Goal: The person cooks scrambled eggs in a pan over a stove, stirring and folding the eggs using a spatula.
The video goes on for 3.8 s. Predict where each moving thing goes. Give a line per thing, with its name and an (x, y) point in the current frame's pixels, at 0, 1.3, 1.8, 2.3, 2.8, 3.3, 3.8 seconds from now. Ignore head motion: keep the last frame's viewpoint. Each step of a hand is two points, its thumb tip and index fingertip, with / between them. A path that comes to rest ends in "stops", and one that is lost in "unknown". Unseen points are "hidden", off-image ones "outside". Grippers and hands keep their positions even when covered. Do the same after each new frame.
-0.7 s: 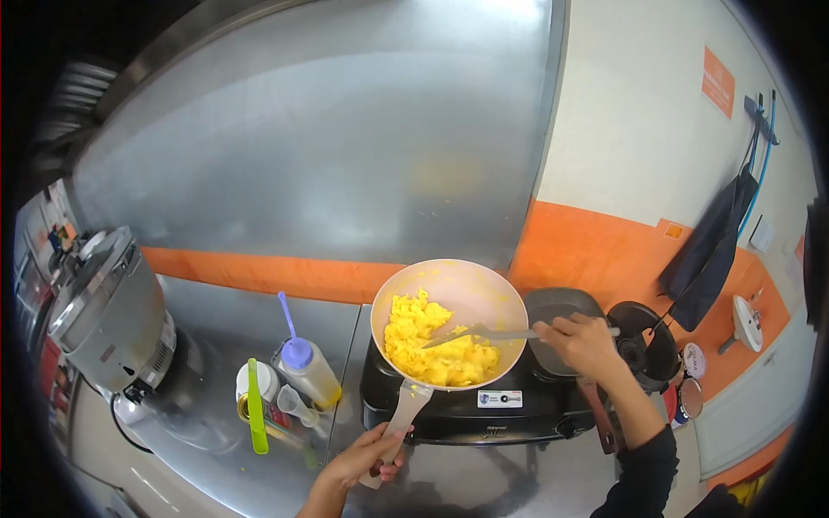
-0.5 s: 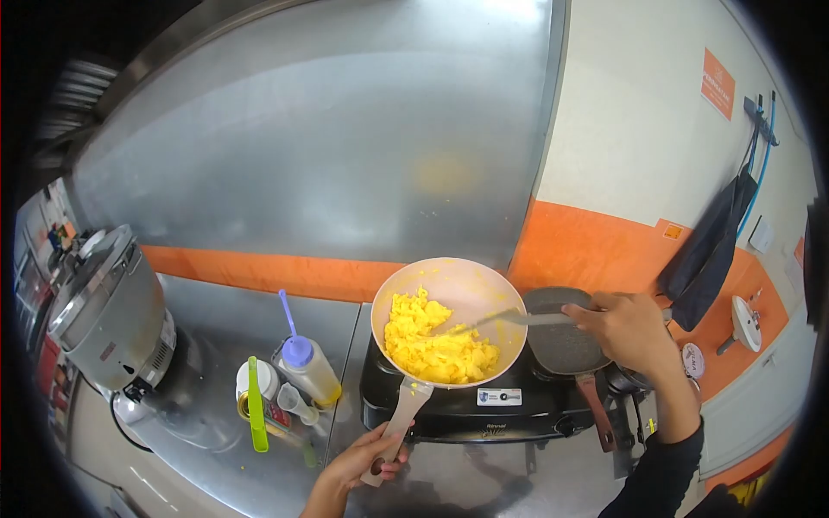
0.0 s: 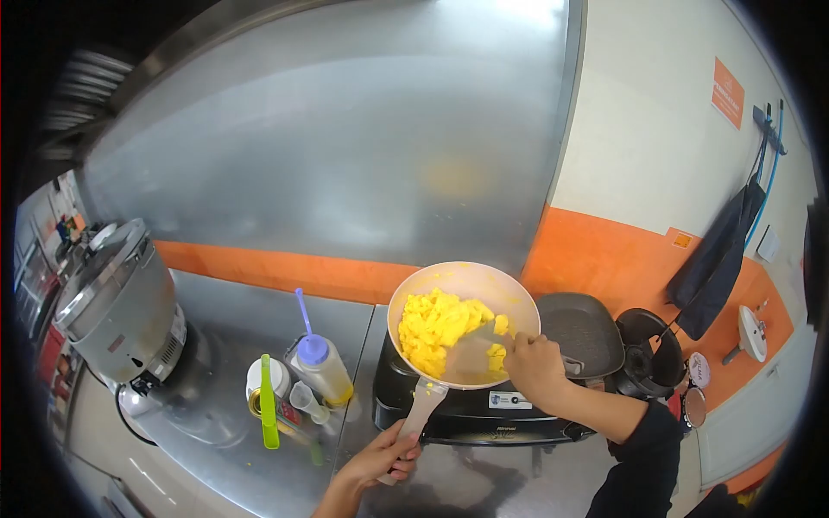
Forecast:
gray slotted spatula: (503, 361) (503, 316) (546, 349) (495, 331) (445, 323) (550, 297) (479, 306)
yellow scrambled eggs: (438, 326) (461, 346) (459, 346) (463, 352) (476, 331) (462, 342) (454, 339)
right hand: (517, 356)/(519, 348) (537, 315)/(516, 313) (592, 326)/(568, 321) (529, 333)/(511, 324) (447, 338)/(452, 336) (564, 306)/(570, 308) (485, 311)/(485, 300)

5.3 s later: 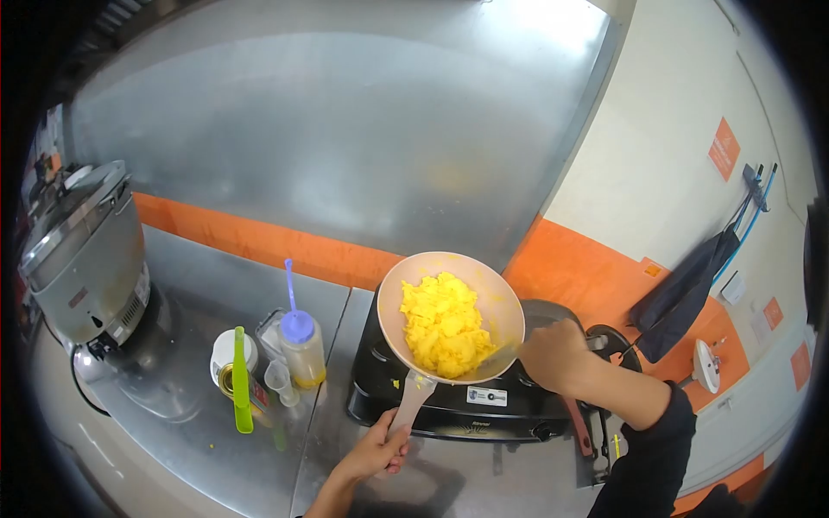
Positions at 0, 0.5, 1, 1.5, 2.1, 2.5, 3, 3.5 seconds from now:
gray slotted spatula: (525, 350) (524, 341) (501, 330) (514, 324) (532, 319) (481, 366) (535, 351) (496, 338)
yellow scrambled eggs: (446, 325) (442, 320) (442, 311) (434, 306) (439, 312) (445, 306) (449, 314) (441, 320)
right hand: (540, 362)/(534, 359) (554, 334)/(541, 337) (545, 332)/(523, 324) (525, 331)/(518, 323) (547, 328)/(531, 313) (493, 371)/(482, 357) (558, 364)/(546, 345) (511, 356)/(506, 335)

